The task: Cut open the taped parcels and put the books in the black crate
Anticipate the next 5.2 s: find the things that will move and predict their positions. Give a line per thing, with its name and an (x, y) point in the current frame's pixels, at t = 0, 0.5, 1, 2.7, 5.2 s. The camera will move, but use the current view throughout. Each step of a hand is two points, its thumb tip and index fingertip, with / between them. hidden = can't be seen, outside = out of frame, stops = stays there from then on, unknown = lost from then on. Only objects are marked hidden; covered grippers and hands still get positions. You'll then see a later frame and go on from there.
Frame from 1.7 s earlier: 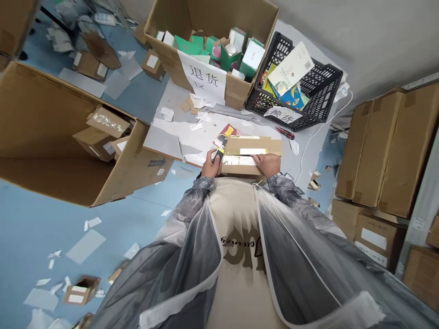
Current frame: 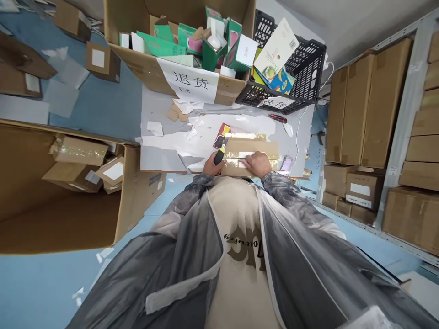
brown cardboard parcel box: (250, 155) (249, 155) (243, 155) (245, 155) (291, 157)
black and yellow utility knife: (220, 154) (225, 152) (212, 154) (206, 172) (233, 149)
left hand: (228, 160)/(221, 153) (232, 161)/(226, 154) (214, 158)/(210, 151) (212, 178)/(209, 168) unknown
right hand: (246, 161)/(249, 162) (245, 164)/(245, 158) (238, 158)/(240, 141) (247, 151)/(251, 144) (319, 152)/(301, 152)

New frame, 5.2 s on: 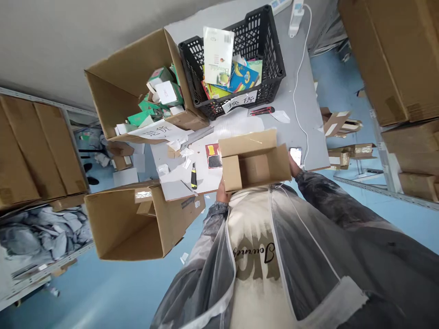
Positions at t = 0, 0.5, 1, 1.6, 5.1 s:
brown cardboard parcel box: (254, 164) (251, 166) (248, 168) (240, 173) hidden
white foam wrapping sheet: (237, 123) (237, 123) (232, 126) (218, 126) hidden
right hand: (285, 148)/(270, 153) (276, 159)/(271, 152) (283, 157)/(278, 149) (262, 172)/(267, 162) unknown

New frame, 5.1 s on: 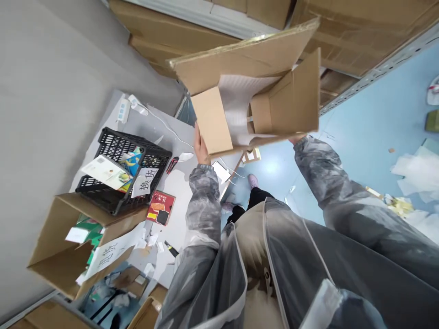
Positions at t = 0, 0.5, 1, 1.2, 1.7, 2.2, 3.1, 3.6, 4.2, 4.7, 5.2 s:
red book: (160, 207) (160, 207) (160, 207) (160, 207) (155, 213) (143, 227) (115, 265) (62, 315) outside outside (74, 315)

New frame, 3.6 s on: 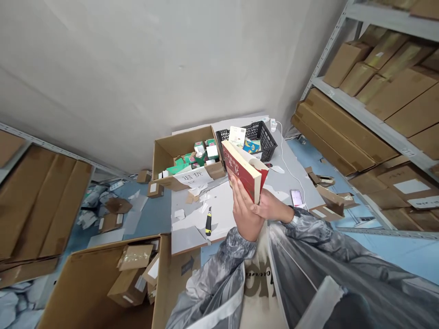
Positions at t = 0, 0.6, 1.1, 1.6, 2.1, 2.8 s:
red book: (245, 171) (249, 180) (259, 170) (256, 177) (276, 173) (273, 176)
left hand: (258, 198)/(238, 179) (248, 190)/(236, 170) (284, 173)/(248, 153) (269, 167)/(267, 162) unknown
right hand: (252, 211)/(235, 184) (277, 177)/(268, 169) (305, 170)/(295, 168) (294, 192)/(286, 165) (311, 170)/(301, 175) (307, 156)/(297, 170)

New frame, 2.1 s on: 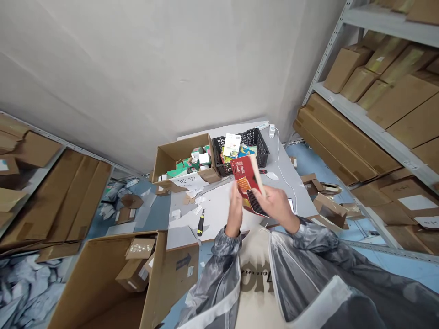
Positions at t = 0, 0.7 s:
right hand: (251, 191)/(250, 193) (255, 177)/(253, 187)

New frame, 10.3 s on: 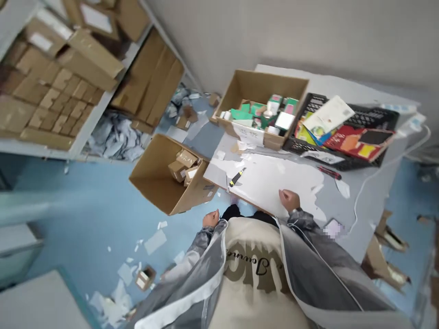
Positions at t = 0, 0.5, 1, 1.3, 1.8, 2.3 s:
small taped parcel with white label: (191, 173) (191, 173) (198, 174) (202, 174) (196, 174) (192, 166)
left hand: (220, 211)/(218, 219) (177, 182)/(174, 189) unknown
right hand: (280, 190)/(287, 199) (192, 183)/(197, 187) (175, 170)/(176, 170) (186, 171)/(186, 171) (173, 166)/(176, 166) (158, 152)/(167, 154)

